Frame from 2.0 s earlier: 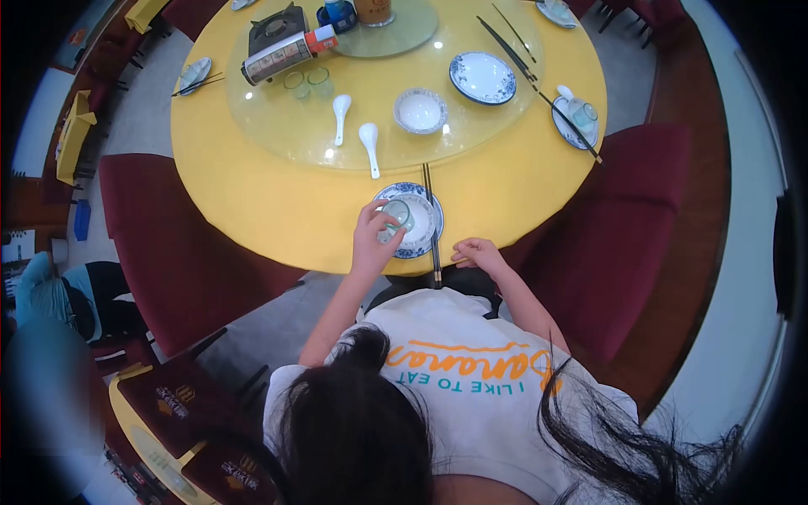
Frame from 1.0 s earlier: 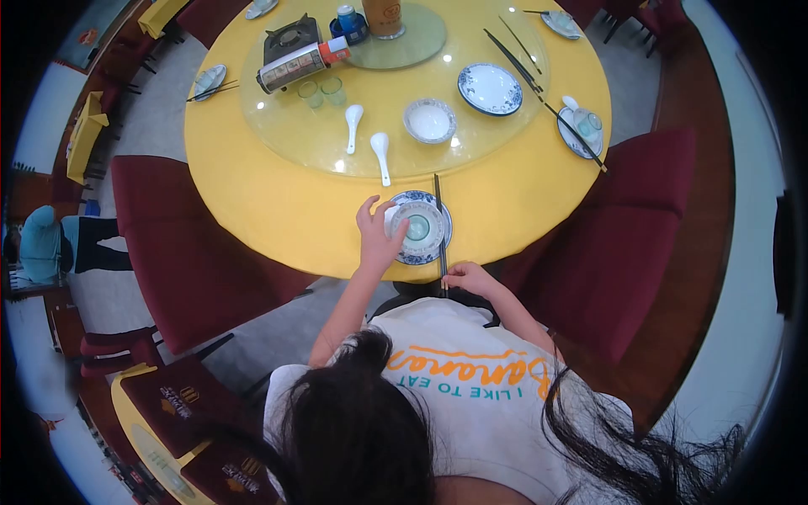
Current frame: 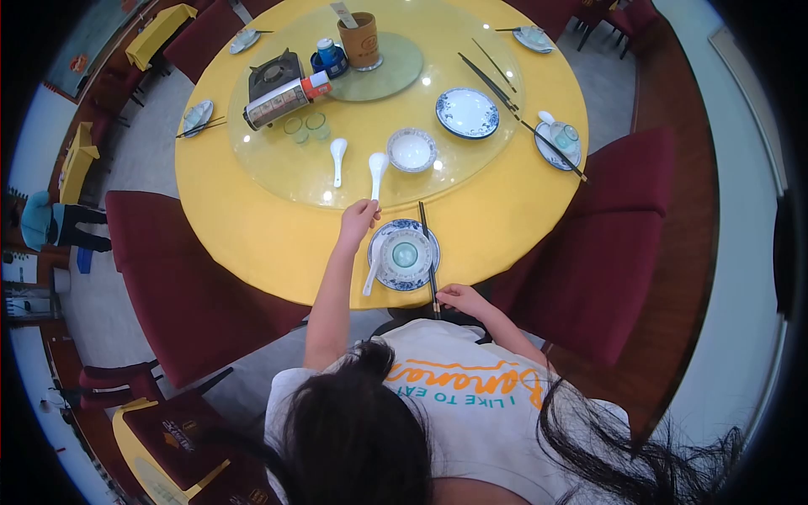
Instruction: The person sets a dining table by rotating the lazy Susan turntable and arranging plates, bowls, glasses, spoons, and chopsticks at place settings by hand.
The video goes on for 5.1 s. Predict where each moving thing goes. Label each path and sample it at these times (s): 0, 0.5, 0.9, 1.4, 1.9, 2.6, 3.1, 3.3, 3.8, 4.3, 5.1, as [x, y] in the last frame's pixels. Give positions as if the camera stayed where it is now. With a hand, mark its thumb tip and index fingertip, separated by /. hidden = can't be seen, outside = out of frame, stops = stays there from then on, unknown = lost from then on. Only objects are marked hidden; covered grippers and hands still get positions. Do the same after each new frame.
white ceramic soup spoon: [377, 172] [360, 192] [313, 258] [330, 238] [346, 222] [430, 174] [435, 197] [433, 199] [423, 210] [398, 233] [331, 279]
blue-and-white patterned plate: [467, 112] [467, 112] [468, 110] [469, 115] [474, 113] [462, 187] [466, 204] [463, 205] [450, 209] [426, 221] [349, 262]
left hand: [375, 202]/[379, 212] [361, 230]/[367, 240] [325, 290]/[335, 297] [341, 273]/[351, 280] [357, 257]/[367, 263] [425, 216]/[430, 223] [426, 231]/[427, 243] [422, 235]/[422, 247] [410, 228]/[421, 239] [373, 219]/[398, 212] [306, 274]/[323, 260]
right hand: [438, 295]/[441, 299] [479, 164]/[478, 180] [477, 130]/[477, 144] [482, 138]/[479, 146] [487, 128]/[482, 131] [488, 204]/[480, 202] [491, 226]/[482, 220] [488, 228]/[480, 222] [479, 231]/[470, 223] [459, 236]/[449, 233] [423, 151]/[424, 160]

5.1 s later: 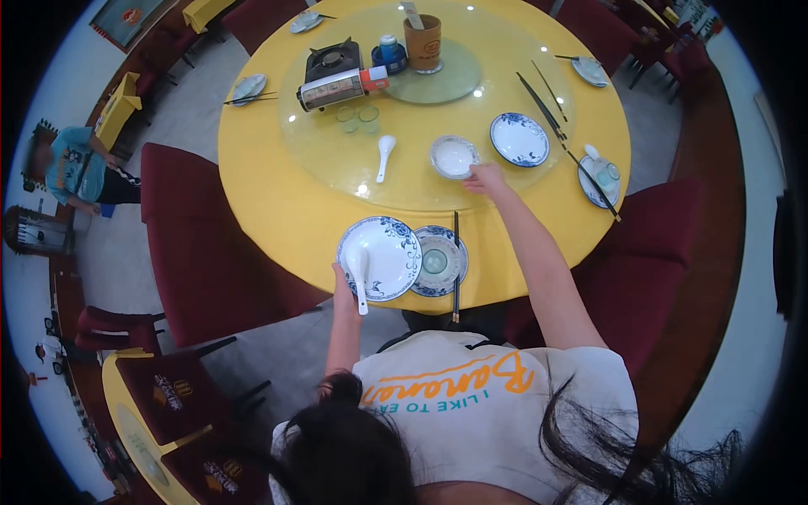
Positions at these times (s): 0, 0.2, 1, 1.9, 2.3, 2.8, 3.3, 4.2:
white ceramic soup spoon: [359, 273] [356, 275] [337, 243] [346, 209] stops
blue-and-white patterned plate: [379, 259] [375, 259] [333, 251] stops
left hand: [335, 263]/[354, 253] [332, 267]/[351, 257] [298, 267]/[314, 255] [316, 259]/[298, 261] [322, 264]/[301, 264] [363, 369]/[346, 367] [335, 437]/[333, 443] [277, 397]/[285, 398]
right hand: [470, 164]/[469, 173] [473, 168]/[470, 171] [494, 184]/[501, 179] [493, 285]/[525, 262] [493, 285]/[526, 261] [513, 301]/[531, 282] [529, 388]/[525, 392] [432, 344]/[436, 352]

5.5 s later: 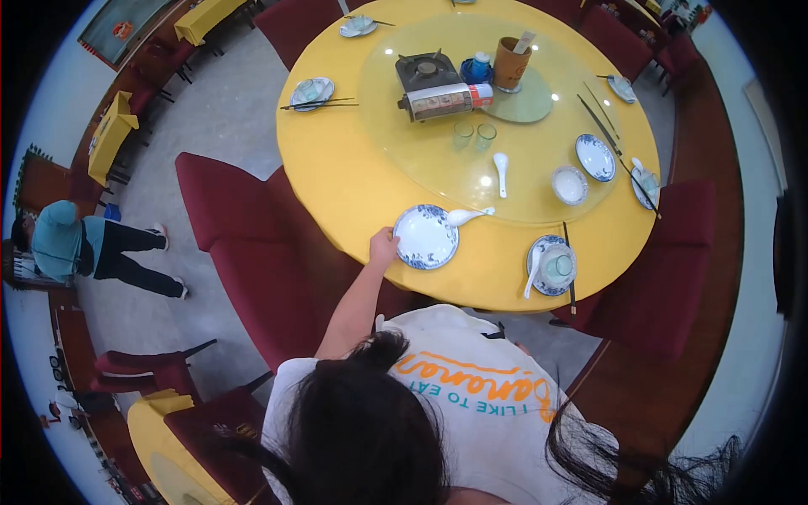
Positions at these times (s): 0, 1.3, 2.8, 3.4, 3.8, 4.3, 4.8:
white ceramic soup spoon: [467, 216] [469, 214] [453, 250] [444, 250] [378, 265] [328, 271] [333, 223]
blue-and-white patterned plate: [425, 237] [379, 212] stops
small white bowl with patterned rim: [569, 186] [569, 186] [569, 186] [565, 187] [571, 186] [397, 209] [390, 214]
left hand: [398, 238]/[395, 231] [446, 222]/[453, 215] [455, 254]/[449, 247] [448, 251]/[441, 251] [372, 252]/[371, 252] [310, 268]/[311, 267] [319, 232]/[323, 231]
right hand: [512, 341]/[511, 344] [502, 372]/[495, 373] [600, 175]/[594, 186] [575, 191]/[576, 190] [582, 188]/[585, 189] [408, 202]/[411, 195] [398, 212]/[403, 202]

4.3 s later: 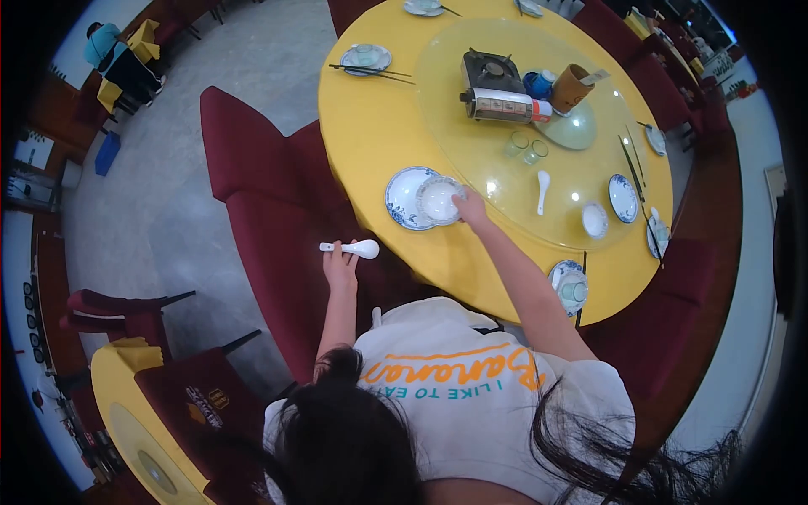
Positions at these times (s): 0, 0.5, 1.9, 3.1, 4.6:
white ceramic soup spoon: [355, 249] [370, 199] [392, 188] [392, 189] hidden
small white bowl with patterned rim: [441, 201] [427, 203] [422, 209] stops
left hand: [338, 243]/[338, 242] [355, 206]/[357, 205] [393, 189]/[384, 194] [391, 193]/[384, 190] [434, 222]/[417, 175]
right hand: [454, 196]/[457, 190] [436, 203]/[442, 195] [474, 258]/[472, 249] [498, 259]/[498, 251] [509, 247]/[517, 220]

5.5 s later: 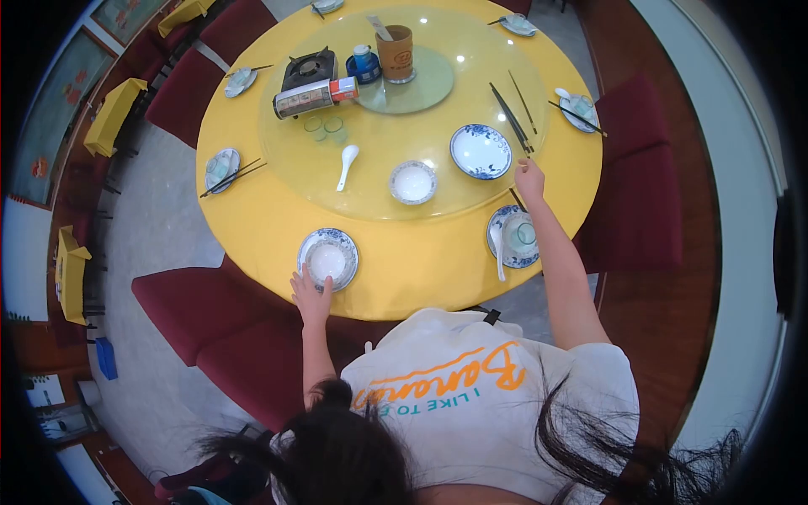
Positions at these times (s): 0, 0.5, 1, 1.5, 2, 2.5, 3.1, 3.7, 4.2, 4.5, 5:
pair of black chopsticks: [511, 119] [508, 121] [506, 133] [493, 148] [374, 245] [360, 267] stops
left hand: [330, 280]/[303, 266] [335, 304]/[307, 298] unknown
right hand: [518, 167]/[521, 162] [519, 161]/[521, 158] [513, 170]/[516, 170] [484, 182]/[481, 187] [389, 295]/[387, 296] [389, 304]/[389, 291] [395, 301]/[394, 292] [390, 290]/[393, 282] [364, 269]/[367, 259] [371, 254]/[376, 234] [376, 248]/[378, 225]

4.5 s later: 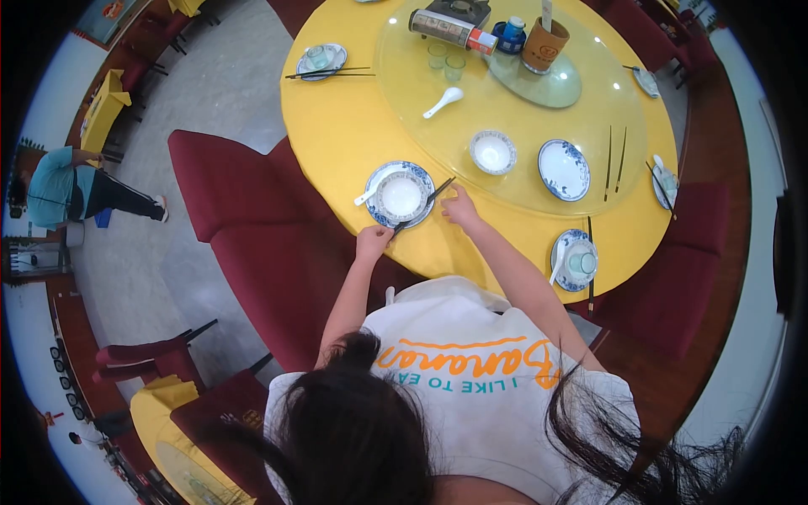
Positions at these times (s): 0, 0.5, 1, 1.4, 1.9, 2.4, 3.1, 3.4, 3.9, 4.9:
small white bowl with patterned rim: [492, 153] [492, 153] [492, 153] [492, 153] [492, 153] [492, 153] [501, 152] [503, 147] [578, 170] [582, 162]
small clear drinking glass: [454, 67] [454, 67] [454, 67] [452, 70] [394, 188] [401, 196] stops
left hand: [392, 230]/[390, 237] [397, 229]/[389, 235] [372, 255]/[360, 248] [378, 305]/[366, 301] [374, 259]/[361, 250] [366, 281]/[355, 273] [513, 194]/[518, 148] [512, 175]/[521, 137] [579, 189]/[592, 157] [449, 113]/[436, 100]
right hand: [440, 202]/[451, 186] [446, 198]/[456, 179] [448, 112]/[457, 96] [447, 76]/[447, 58] [399, 198]/[385, 171] [407, 211]/[394, 184] [577, 210]/[577, 208] [598, 239]/[596, 235] [628, 228]/[626, 224] [598, 255]/[597, 248]

